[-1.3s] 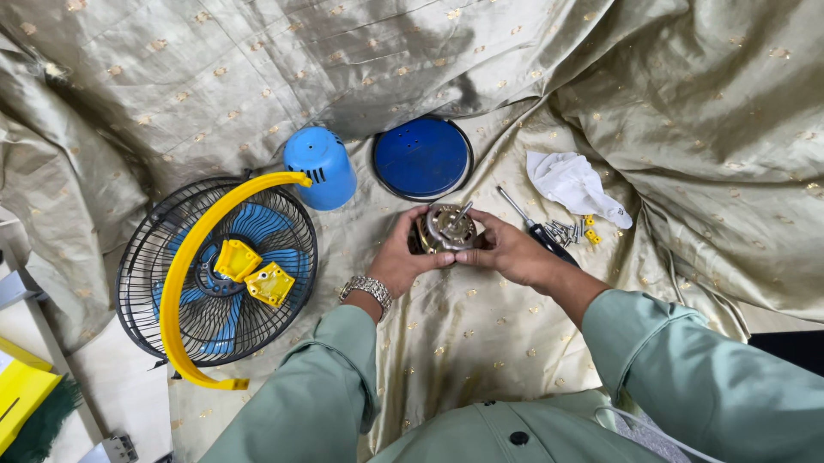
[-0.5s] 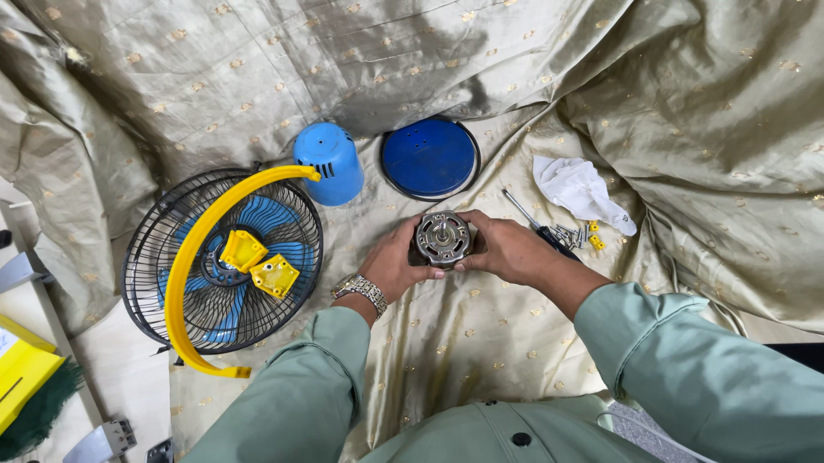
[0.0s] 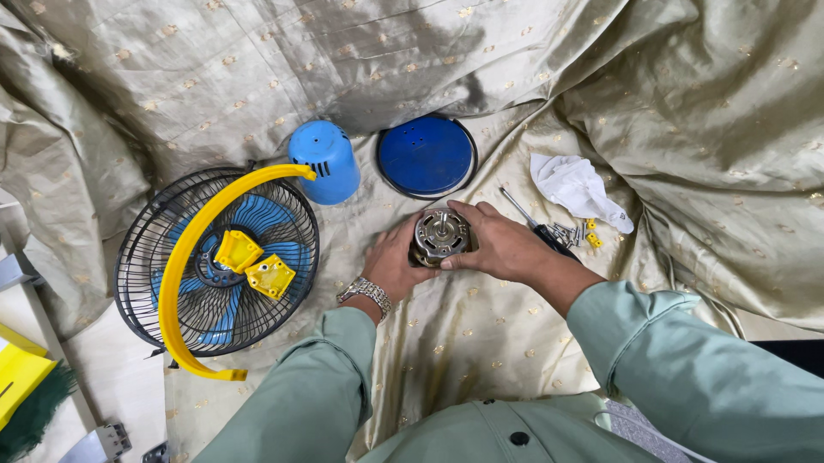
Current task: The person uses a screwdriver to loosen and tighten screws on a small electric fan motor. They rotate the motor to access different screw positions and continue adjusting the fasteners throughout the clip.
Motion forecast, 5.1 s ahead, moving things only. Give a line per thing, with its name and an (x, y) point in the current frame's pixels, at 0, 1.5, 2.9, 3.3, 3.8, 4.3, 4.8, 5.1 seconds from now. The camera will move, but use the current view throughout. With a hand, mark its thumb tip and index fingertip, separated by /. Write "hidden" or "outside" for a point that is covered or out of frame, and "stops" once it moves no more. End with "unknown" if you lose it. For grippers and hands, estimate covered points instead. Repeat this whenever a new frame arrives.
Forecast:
small metal fan motor: (442, 237) (444, 242) (461, 233) (461, 235) (452, 241) stops
black-handled screwdriver: (539, 229) (539, 229) (539, 229) (539, 229) (539, 229) (534, 233) (544, 200) (571, 234)
left hand: (440, 278)/(420, 208) (444, 284)/(422, 218) (434, 251)/(435, 217) (442, 265)/(435, 217) (445, 271)/(434, 216) (441, 260)/(439, 239) (443, 262)/(439, 253) (442, 259)/(441, 253)
right hand: (448, 272)/(453, 201) (463, 276)/(452, 210) (480, 236)/(473, 202) (493, 223)/(486, 226) (479, 246)/(482, 253) (555, 275)/(564, 242) (601, 191)/(595, 185) (630, 220)/(615, 225)

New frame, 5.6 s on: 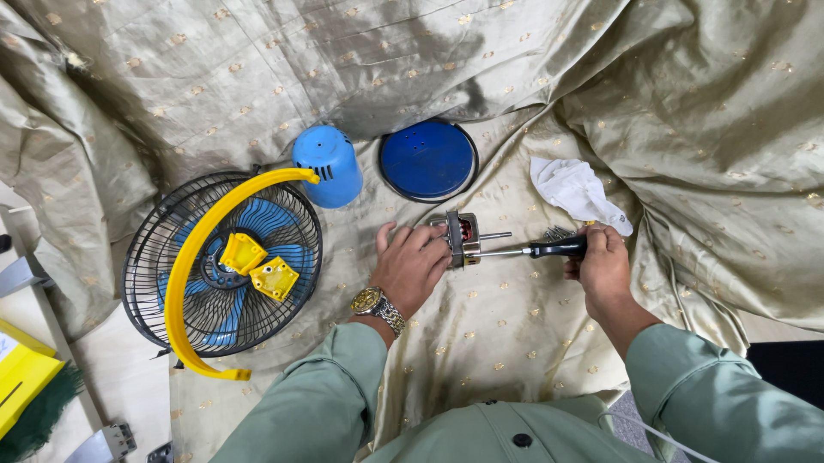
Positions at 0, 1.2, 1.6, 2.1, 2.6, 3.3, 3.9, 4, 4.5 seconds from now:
right hand: (596, 229)/(582, 236) (597, 215)/(580, 212) (595, 216)/(582, 203) (586, 210)/(577, 200) (588, 220)/(571, 201) (589, 196)/(569, 214) (588, 209)/(571, 208) (586, 205)/(575, 216) (587, 206)/(572, 216)

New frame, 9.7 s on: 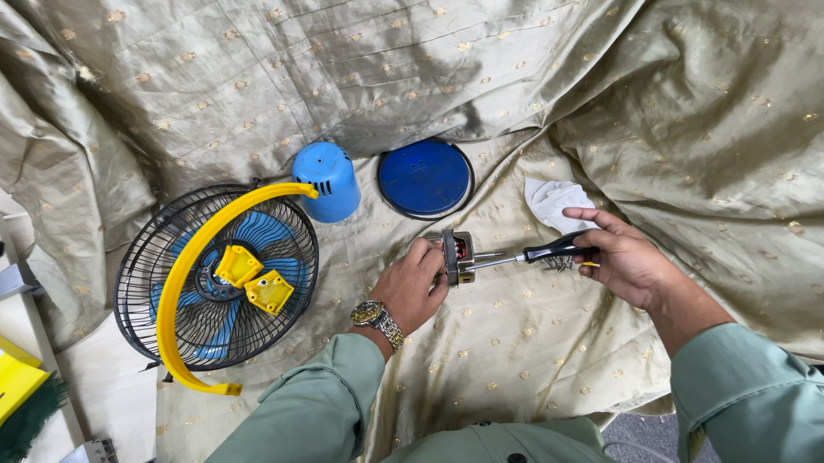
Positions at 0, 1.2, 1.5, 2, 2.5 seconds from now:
right hand: (579, 238)/(566, 215) (589, 231)/(570, 207) (578, 231)/(563, 226) (587, 230)/(569, 224) (586, 242)/(572, 232)

